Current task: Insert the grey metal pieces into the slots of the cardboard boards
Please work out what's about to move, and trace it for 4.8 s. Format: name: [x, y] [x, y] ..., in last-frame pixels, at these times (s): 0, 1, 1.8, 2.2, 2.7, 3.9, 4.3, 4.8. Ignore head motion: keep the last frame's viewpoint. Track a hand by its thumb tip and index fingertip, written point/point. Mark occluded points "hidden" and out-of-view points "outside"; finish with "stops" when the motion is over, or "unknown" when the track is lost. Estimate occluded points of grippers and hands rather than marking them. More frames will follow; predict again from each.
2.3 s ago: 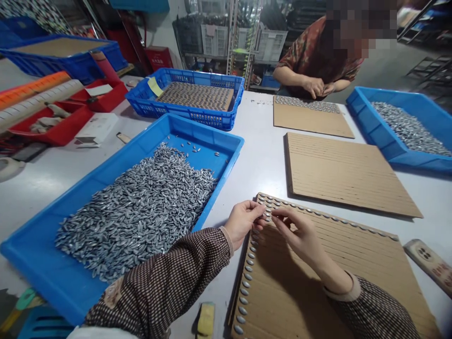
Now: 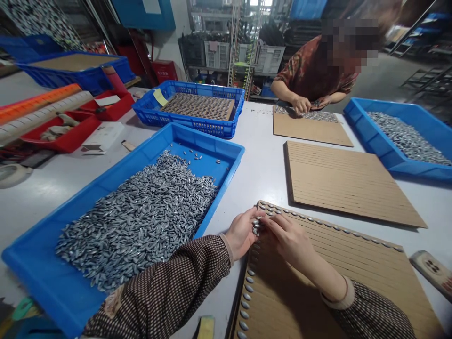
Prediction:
grey oval metal piece: hidden [272, 222] [269, 230] [270, 232] [270, 232] hidden hidden hidden
left hand: [255, 208]/[266, 212] [269, 217]/[267, 220] [258, 207]/[260, 210] [257, 206]/[262, 210] [259, 208]/[264, 210] [281, 225]/[274, 228] [262, 216]/[261, 211] [266, 215]/[267, 213]
right hand: [273, 228]/[261, 221] [282, 229]/[277, 228] [274, 239]/[267, 236] [286, 238]/[277, 233] [283, 236]/[274, 232] [282, 239]/[277, 237] stops

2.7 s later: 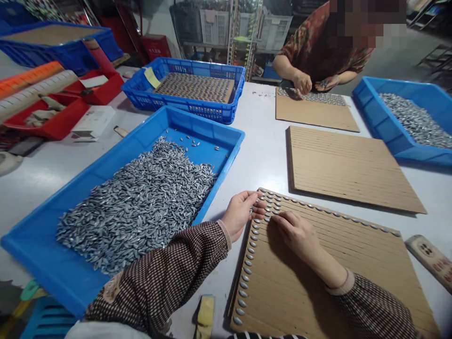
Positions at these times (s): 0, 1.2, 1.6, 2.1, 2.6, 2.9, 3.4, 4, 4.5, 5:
grey oval metal piece: hidden hidden hidden hidden hidden [276, 225] [278, 225] [276, 220] [270, 225] [266, 225]
left hand: [257, 196]/[262, 198] [280, 212]/[272, 215] [260, 204]/[259, 199] [264, 203]/[266, 201] [267, 209]/[267, 206] [280, 227]/[274, 223] [278, 226]/[274, 223] [279, 217]/[273, 223] [251, 201]/[251, 194] [253, 197]/[254, 194]
right hand: [281, 223]/[272, 219] [280, 226]/[275, 224] [282, 228]/[273, 225] [281, 228]/[272, 225] [284, 225]/[277, 220] [281, 226]/[278, 224] [281, 229]/[276, 223] [283, 227]/[278, 225] [280, 230]/[271, 228] [274, 232]/[264, 227]

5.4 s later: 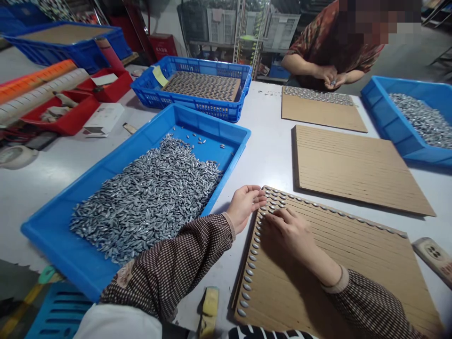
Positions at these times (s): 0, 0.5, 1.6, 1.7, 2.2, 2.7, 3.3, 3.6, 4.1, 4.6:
handful of grey metal pieces: hidden hidden [263, 216] [264, 216] [254, 199] [255, 198] hidden hidden hidden hidden
grey oval metal piece: hidden hidden hidden hidden [293, 213] [280, 226] [279, 225] [279, 224] [278, 224] hidden
left hand: [259, 193]/[259, 189] [259, 194]/[260, 189] [270, 192]/[275, 201] [270, 192]/[277, 202] [259, 187]/[263, 189] [258, 192]/[260, 189] [267, 195]/[269, 194] [265, 195]/[270, 193] [264, 195]/[270, 193] [281, 208]/[278, 207]
right hand: [271, 222]/[267, 217] [265, 219]/[265, 217] [274, 213]/[266, 209] [274, 214]/[264, 209] [292, 216]/[292, 215] [285, 230]/[283, 230] [283, 229]/[281, 231] [284, 230]/[280, 230] [285, 231]/[278, 226] [289, 225]/[284, 218]

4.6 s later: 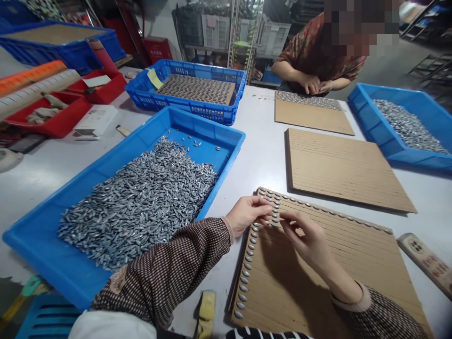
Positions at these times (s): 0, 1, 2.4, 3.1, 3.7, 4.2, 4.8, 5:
grey oval metal piece: hidden hidden [273, 217] [274, 230] hidden hidden hidden hidden
grey oval metal piece: hidden hidden hidden hidden hidden [267, 214] [265, 237] [262, 234]
left hand: [275, 209]/[273, 208] [258, 201]/[257, 195] [262, 188]/[266, 194] [260, 187]/[263, 193] [258, 185]/[271, 191] [267, 189]/[274, 193] [217, 179]/[215, 166] [214, 183]/[213, 173]
right hand: [284, 225]/[279, 219] [272, 235]/[264, 230] [279, 224]/[274, 222] [280, 237]/[273, 233] [264, 215]/[257, 210] [274, 221]/[269, 218] [272, 243]/[265, 240] [269, 239]/[261, 236]

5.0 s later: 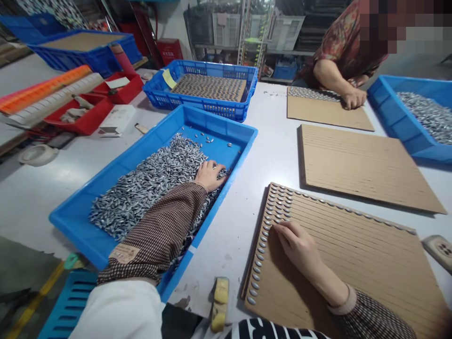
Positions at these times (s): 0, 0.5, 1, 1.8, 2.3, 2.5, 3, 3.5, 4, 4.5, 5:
handful of grey metal pieces: hidden hidden hidden hidden [183, 166] [170, 162] [257, 291] outside outside [254, 284] [245, 243]
grey oval metal piece: [274, 225] [274, 226] [275, 227] [275, 227] [284, 230] [284, 230] hidden hidden hidden hidden hidden
grey oval metal piece: hidden hidden hidden hidden hidden hidden hidden hidden hidden [333, 319] [294, 241]
left hand: [226, 177]/[225, 167] [228, 173]/[222, 171] [221, 167]/[219, 166] [213, 163]/[213, 165] [178, 156]/[178, 156] [167, 153]/[170, 156] [260, 260]/[266, 280] outside outside [260, 263]/[266, 266] [249, 229]/[248, 227]
right hand: [281, 232]/[273, 228] [284, 234]/[273, 228] [282, 232]/[275, 229] [281, 231]/[272, 227] [302, 247]/[294, 246] [300, 256]/[293, 255] outside outside outside [347, 337]/[332, 310] [300, 246]/[295, 239]

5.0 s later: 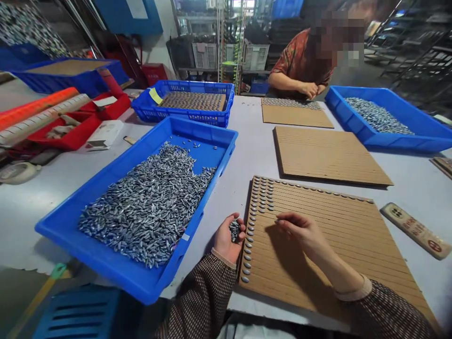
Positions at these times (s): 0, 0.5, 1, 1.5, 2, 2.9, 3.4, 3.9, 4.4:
grey oval metal piece: [276, 219] [272, 213] [270, 213] [269, 212] hidden hidden hidden hidden hidden
grey oval metal piece: hidden hidden hidden hidden [247, 221] [262, 218] [261, 217] hidden hidden
grey oval metal piece: hidden hidden hidden hidden hidden hidden hidden [246, 220] [267, 218]
left hand: [237, 217]/[236, 215] [235, 215]/[236, 213] [235, 216]/[237, 215] [241, 218]/[239, 218] [246, 219]/[245, 224] [238, 219]/[238, 219] [240, 220]/[243, 217] [246, 222]/[243, 222] [230, 215]/[232, 212]
right hand: [280, 222]/[277, 220] [274, 217]/[272, 215] [273, 215]/[270, 215] [271, 216]/[268, 213] [249, 223]/[248, 222] [268, 222]/[261, 221] [266, 222]/[260, 219] [248, 224]/[246, 223] [272, 222]/[267, 220]

